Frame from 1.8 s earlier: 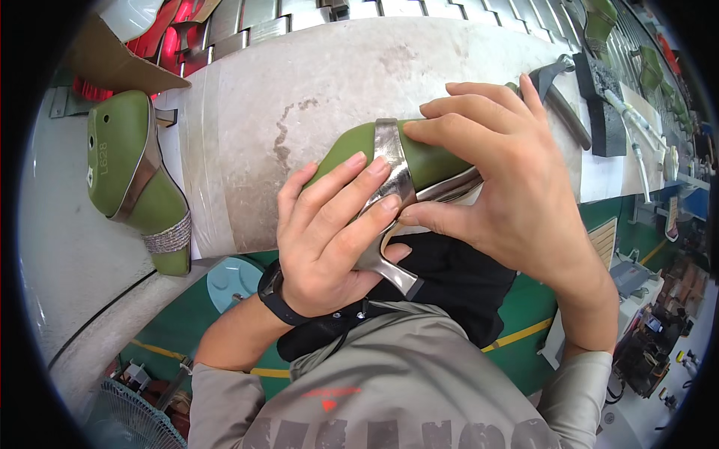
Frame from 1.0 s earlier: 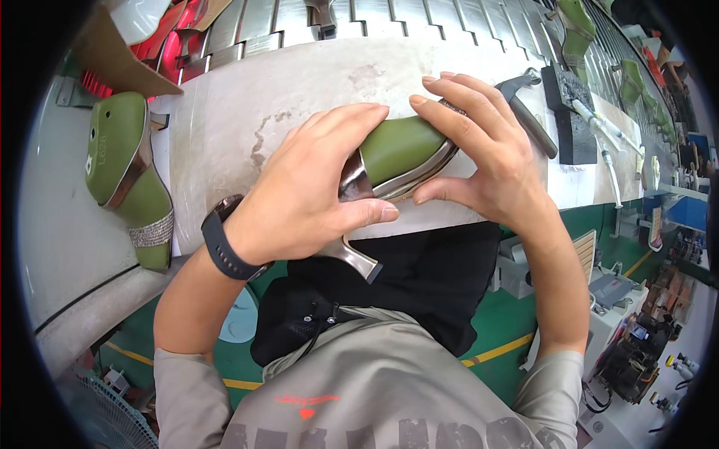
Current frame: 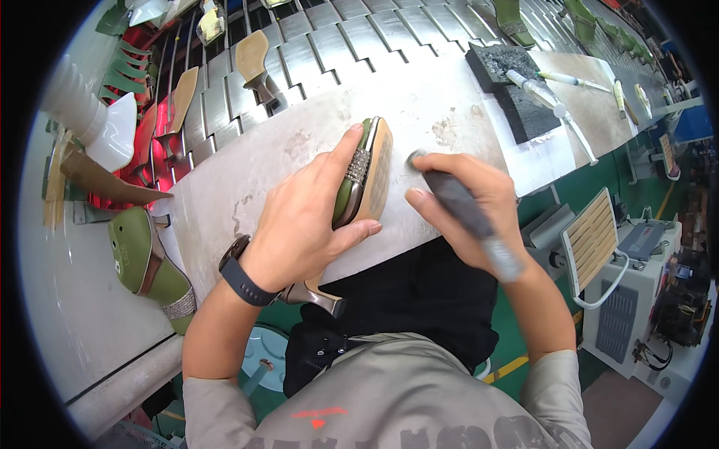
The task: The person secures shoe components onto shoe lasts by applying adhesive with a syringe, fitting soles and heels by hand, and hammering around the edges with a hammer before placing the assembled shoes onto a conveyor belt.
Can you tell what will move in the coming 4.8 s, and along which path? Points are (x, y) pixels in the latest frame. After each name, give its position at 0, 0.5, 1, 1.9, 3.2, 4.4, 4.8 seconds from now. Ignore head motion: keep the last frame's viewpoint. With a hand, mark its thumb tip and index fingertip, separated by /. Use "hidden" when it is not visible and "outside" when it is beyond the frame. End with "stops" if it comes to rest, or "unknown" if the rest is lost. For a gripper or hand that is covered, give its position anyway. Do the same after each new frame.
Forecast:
green lasted shoe with silver heel: (337, 208) (341, 204) (341, 205) (336, 213) (326, 231) (329, 218) (335, 213)
cobbler's hammer: (458, 204) (446, 159) (434, 160) (384, 281) (355, 314) (487, 217) (444, 138)
left hand: (371, 222)/(360, 121) (366, 233)/(358, 122) (367, 244)/(360, 127) (365, 228)/(345, 123) (346, 216)/(338, 180) (371, 213)/(335, 134) (372, 212)/(345, 156)
right hand: (428, 191)/(422, 165) (404, 169)/(399, 143) (400, 178)/(401, 141) (360, 262)/(359, 231) (343, 306)/(336, 276) (447, 189)/(463, 147) (387, 124)/(392, 112)

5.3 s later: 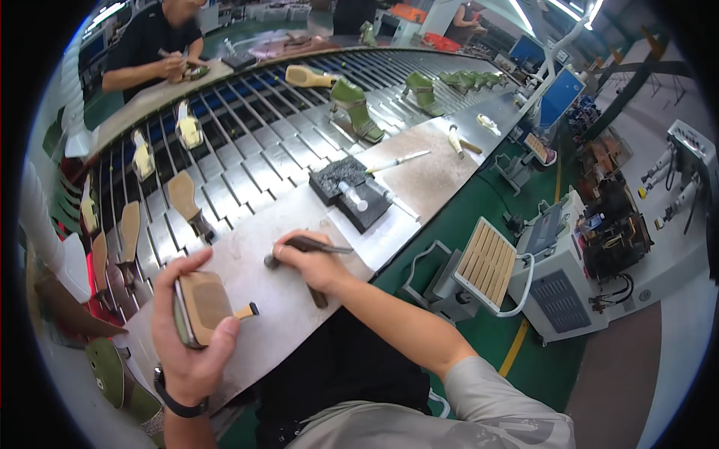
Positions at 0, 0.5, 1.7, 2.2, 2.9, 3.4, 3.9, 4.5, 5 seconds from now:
green lasted shoe with silver heel: (204, 311) (225, 325) (212, 347) (208, 348) (213, 344) (219, 346) (202, 339) (201, 337) (208, 341)
cobbler's hammer: (306, 256) (332, 340) (291, 338) (278, 358) (284, 355) (230, 295) (219, 282) (198, 275) (214, 291)
left hand: (227, 326)/(188, 255) (273, 317)/(234, 260) (273, 373)/(227, 361) (251, 374)/(233, 364) (256, 375)/(238, 362) (269, 380)/(250, 369) (206, 368)/(198, 336) (194, 328)/(186, 300) (189, 325)/(186, 301)
right hand: (276, 248)/(277, 246) (302, 358)/(279, 325) (284, 342)/(270, 331) (269, 375)/(250, 360) (277, 378)/(262, 351) (225, 322)/(221, 315) (215, 246)/(211, 254) (182, 248)/(191, 263) (200, 267)/(207, 280)

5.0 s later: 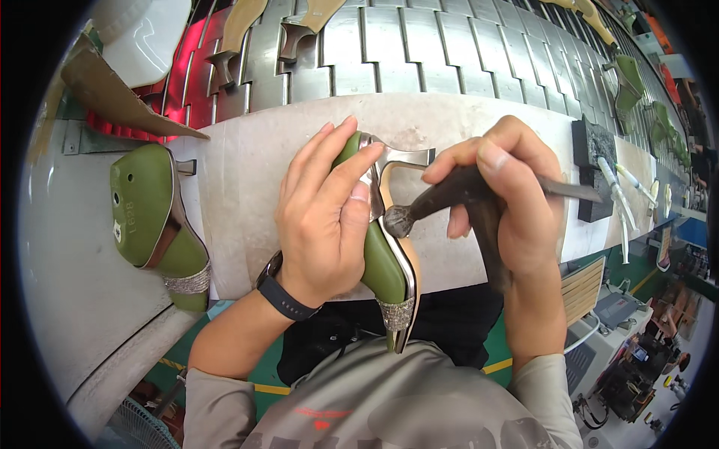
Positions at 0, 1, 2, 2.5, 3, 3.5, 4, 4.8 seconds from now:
green lasted shoe with silver heel: (376, 230) (368, 230) (374, 258) (371, 259) (366, 260) (364, 261) (363, 260) (358, 261)
cobbler's hammer: (477, 193) (467, 192) (467, 293) (453, 295) (453, 296) (443, 299) stops
left hand: (358, 186)/(374, 146) (344, 176)/(360, 141) (394, 169)/(392, 162) (390, 169)/(387, 162) (383, 169)/(381, 162) (381, 171)/(380, 164) (377, 170)/(378, 163) (371, 170)/(372, 163)
right hand: (484, 142)/(470, 163) (458, 166)/(446, 153) (442, 270)/(443, 274) (429, 270)/(438, 279) (429, 274)/(435, 280) (423, 274)/(431, 282) (420, 276)/(428, 282) (426, 272)/(435, 285)

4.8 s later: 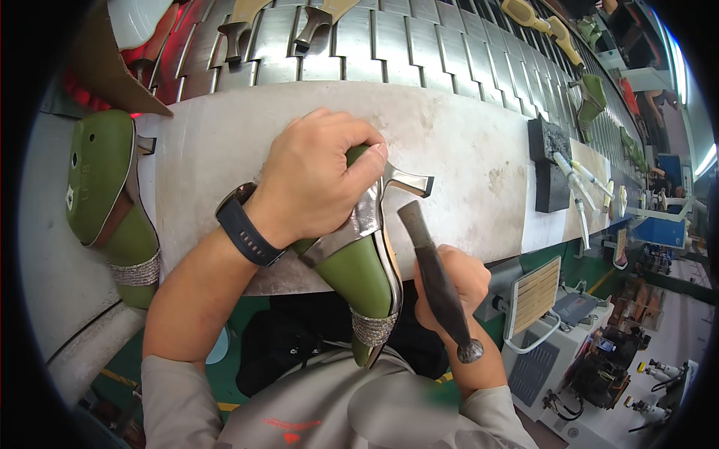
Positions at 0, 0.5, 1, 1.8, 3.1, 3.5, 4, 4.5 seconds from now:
green lasted shoe with silver heel: (354, 242) (348, 242) (346, 241) (350, 240) (335, 245) (334, 246) (329, 248) (340, 244)
cobbler's hammer: (438, 284) (424, 290) (421, 291) (485, 196) (477, 183) stops
glue syringe with green tip: (571, 177) (571, 177) (571, 177) (571, 177) (405, 305) (404, 311) (405, 323) (482, 297)
left hand: (375, 146)/(373, 141) (372, 147)/(369, 142) (371, 147)/(369, 142) (367, 143)/(366, 138) (368, 147)/(363, 144) (367, 147)/(362, 143) (362, 148)/(357, 145) (357, 147)/(355, 141)
right hand: (418, 257)/(429, 270) (403, 271)/(416, 267) (406, 268)/(420, 276) (489, 203)/(500, 184) (388, 416)/(392, 301) (392, 419)/(392, 312) (397, 429)/(395, 325) (507, 400)/(479, 273)

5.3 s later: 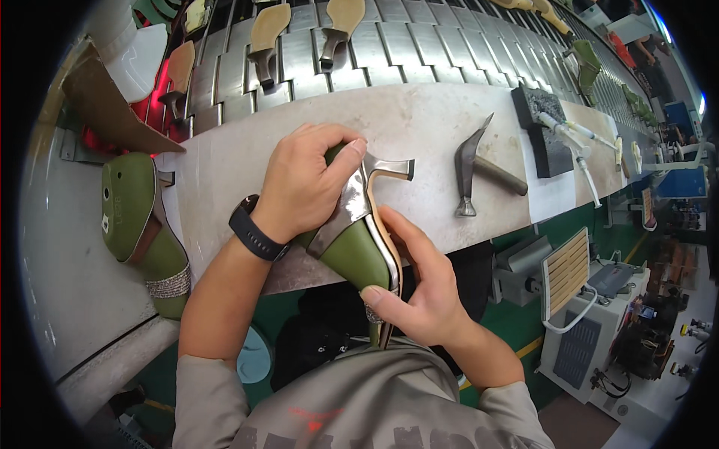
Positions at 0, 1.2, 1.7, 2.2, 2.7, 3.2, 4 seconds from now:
green lasted shoe with silver heel: (351, 232) (193, 238) (124, 273) stops
tan sole with heel: (342, 25) (342, 25) (342, 25) (352, 17) (427, 37) (436, 38) (410, 77)
green lasted upper without sole: hidden outside outside outside outside outside (320, 68)
left hand: (358, 142)/(357, 136) (200, 210)/(155, 172) (192, 193)/(151, 137) (350, 46)/(341, 41) outside outside (283, 152)/(240, 80)
right hand: (370, 286)/(390, 207) (392, 219)/(400, 180) (434, 88)/(434, 70) (416, 44)/(412, 41) (416, 39)/(418, 28) (422, 49)/(428, 41) (408, 76)/(403, 77)

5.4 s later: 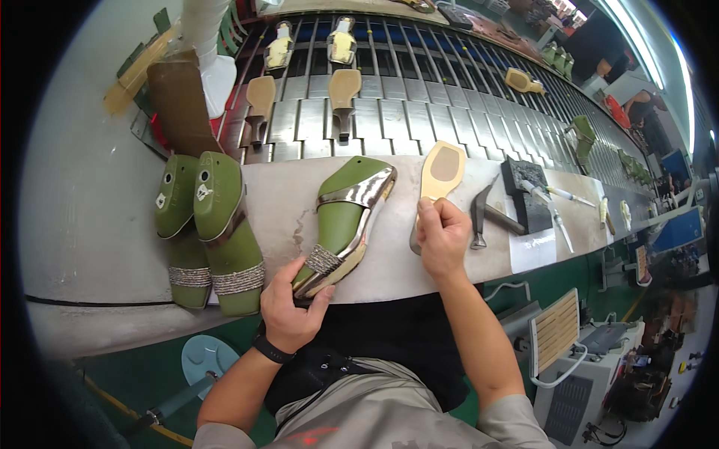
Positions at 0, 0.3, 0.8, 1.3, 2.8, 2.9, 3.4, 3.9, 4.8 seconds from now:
tan sole with heel: (439, 185) (441, 188) (463, 200) (458, 197) (459, 307) (462, 302) (431, 301) (445, 283) (402, 295)
green lasted upper without sole: (346, 224) (343, 233) (358, 187) (387, 186) (403, 198) (404, 204) (427, 218) (400, 239) (409, 230)
left hand: (326, 284)/(301, 255) (307, 292)/(279, 259) (308, 89)/(340, 91) (364, 125)/(397, 131) (335, 142)/(358, 107) (343, 145)/(358, 107) (425, 214)/(445, 164) (370, 155)/(437, 163) (369, 204)/(437, 186)
right hand: (423, 190)/(422, 218) (425, 206)/(438, 232) (438, 212)/(447, 240) (434, 219)/(448, 243) (426, 314)/(416, 308) (427, 318)/(418, 312) (421, 305)/(390, 299) (464, 271)/(410, 246) (405, 303)/(385, 297)

